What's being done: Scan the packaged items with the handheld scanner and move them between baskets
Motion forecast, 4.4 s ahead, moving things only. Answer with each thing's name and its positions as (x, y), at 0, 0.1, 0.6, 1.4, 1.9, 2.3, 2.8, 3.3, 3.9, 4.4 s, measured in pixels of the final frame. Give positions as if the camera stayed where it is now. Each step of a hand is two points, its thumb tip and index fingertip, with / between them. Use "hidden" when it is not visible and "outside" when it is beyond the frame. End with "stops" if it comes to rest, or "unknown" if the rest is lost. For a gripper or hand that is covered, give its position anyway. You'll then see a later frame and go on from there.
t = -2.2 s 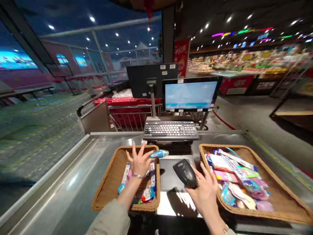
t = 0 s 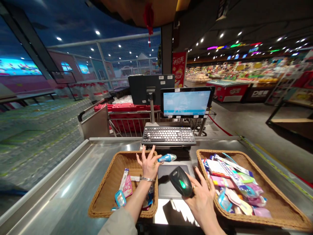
black handheld barcode scanner: (181, 181) (181, 182) (194, 181) (230, 192) (259, 206) (285, 224) (294, 229) (228, 187) (184, 176) (179, 177)
blue plastic candy pack with label: (167, 158) (167, 158) (174, 156) (198, 160) (212, 169) (236, 187) (273, 198) stops
left hand: (158, 161)/(161, 157) (157, 161)/(160, 157) (167, 159)/(168, 154) (193, 161)/(195, 157) (213, 171)/(214, 167) (237, 189)/(238, 183) (249, 191)/(247, 175) (205, 172)/(199, 158) (158, 173)/(152, 163) (135, 177)/(133, 167)
right hand: (186, 190)/(184, 186) (185, 190)/(183, 185) (198, 191)/(196, 184) (228, 198)/(231, 195) (256, 212)/(259, 214) (280, 230)/(283, 234) (287, 232)/outside (227, 193)/(230, 193) (184, 185)/(186, 182) (179, 185)/(181, 184)

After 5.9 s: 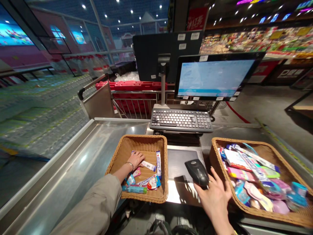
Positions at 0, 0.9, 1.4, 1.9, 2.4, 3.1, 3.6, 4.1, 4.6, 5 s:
black handheld barcode scanner: (197, 173) (201, 174) (202, 175) (204, 176) (203, 174) (201, 174) (200, 173) (202, 172) (201, 172) (197, 174)
white and blue candy stick pack: (148, 165) (148, 165) (148, 165) (148, 165) (149, 161) (147, 156) (148, 152) (156, 151) (165, 150) (174, 151)
left hand: (145, 166)/(144, 161) (146, 160)/(145, 157) (145, 158)/(145, 158) (143, 157)/(145, 159) (145, 161)/(144, 158) (145, 162)/(142, 156) (143, 156)/(141, 155) (149, 154)/(149, 150) (155, 152)/(155, 147) (163, 152)/(163, 147)
right hand: (195, 179)/(198, 180) (199, 180)/(202, 181) (201, 182)/(203, 182) (204, 183)/(206, 183) (202, 182)/(205, 182) (201, 182)/(202, 180) (200, 182)/(202, 179) (203, 181)/(203, 177) (203, 182)/(203, 178) (201, 184)/(200, 179)

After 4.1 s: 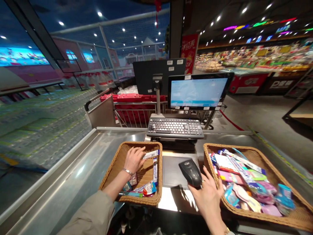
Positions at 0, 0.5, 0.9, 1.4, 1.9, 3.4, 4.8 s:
black handheld barcode scanner: (191, 173) (189, 173) (186, 174) (184, 175) (185, 175) (227, 184) (284, 216)
white and blue candy stick pack: (151, 154) (157, 152) (164, 152) (167, 151) (168, 151) (200, 151) (261, 165)
left hand: (145, 158)/(145, 155) (149, 155)/(149, 151) (157, 155)/(157, 151) (159, 155)/(159, 150) (161, 154)/(161, 150) (191, 152)/(191, 148) (249, 165)/(251, 158)
right hand: (191, 181)/(193, 178) (191, 182)/(192, 178) (190, 184)/(189, 179) (187, 184)/(186, 179) (189, 186)/(187, 180) (227, 192)/(229, 188) (282, 223)/(281, 223)

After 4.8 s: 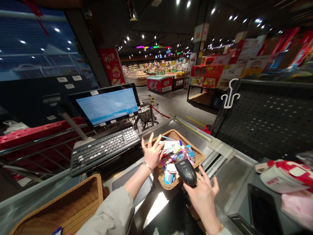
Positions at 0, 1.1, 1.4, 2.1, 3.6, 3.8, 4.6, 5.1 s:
black handheld barcode scanner: (186, 172) (143, 179) (132, 187) (125, 196) stops
white and blue candy stick pack: (172, 144) (167, 149) stops
egg-shaped chocolate toy pack: outside outside outside outside (84, 230) (85, 229) outside (76, 228)
left hand: (165, 150)/(165, 144) (116, 182)/(111, 170) (98, 202)/(92, 188) (83, 231)/(80, 217) outside/(90, 220) outside/(88, 221) outside/(82, 234) outside/(80, 216)
right hand: (186, 178)/(187, 178) (144, 186)/(145, 183) (132, 197)/(135, 194) (126, 206)/(129, 204) stops

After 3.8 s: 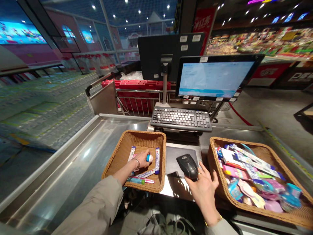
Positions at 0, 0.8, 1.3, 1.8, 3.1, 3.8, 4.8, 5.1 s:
black handheld barcode scanner: (187, 166) (188, 167) (187, 166) (183, 165) (186, 168) (194, 169) (232, 183) (251, 192)
egg-shaped chocolate toy pack: (149, 158) (142, 161) (147, 154) (152, 149) (172, 147) (179, 147) (218, 156) (234, 161)
left hand: (148, 164)/(149, 155) (142, 167)/(144, 158) (146, 159)/(148, 149) (150, 154)/(151, 143) (168, 153)/(170, 141) (174, 151)/(177, 141) (207, 159)/(212, 146) (219, 161)/(226, 150)
right hand: (188, 174)/(189, 174) (188, 173)/(189, 174) (187, 173)/(189, 172) (185, 174)/(185, 170) (192, 176)/(188, 169) (198, 175)/(199, 166) (236, 191)/(241, 184) (252, 200)/(257, 197)

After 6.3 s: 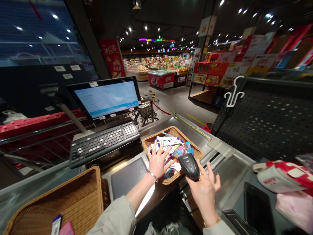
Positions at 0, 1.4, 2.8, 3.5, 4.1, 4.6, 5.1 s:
black handheld barcode scanner: (189, 166) (127, 182) (119, 189) (121, 188) (124, 186) (126, 183) (128, 182)
small light-blue mint container: outside outside outside outside (69, 224) (74, 230) (81, 222)
left hand: (172, 162)/(171, 148) (91, 202)/(81, 189) outside outside (75, 225)/(79, 216) (82, 230)/(73, 227) (85, 225)/(80, 223)
right hand: (189, 172)/(191, 169) (130, 190)/(130, 183) (119, 198)/(124, 193) (121, 196)/(125, 192) (125, 193)/(129, 189) (126, 191)/(131, 188) (128, 188)/(131, 182)

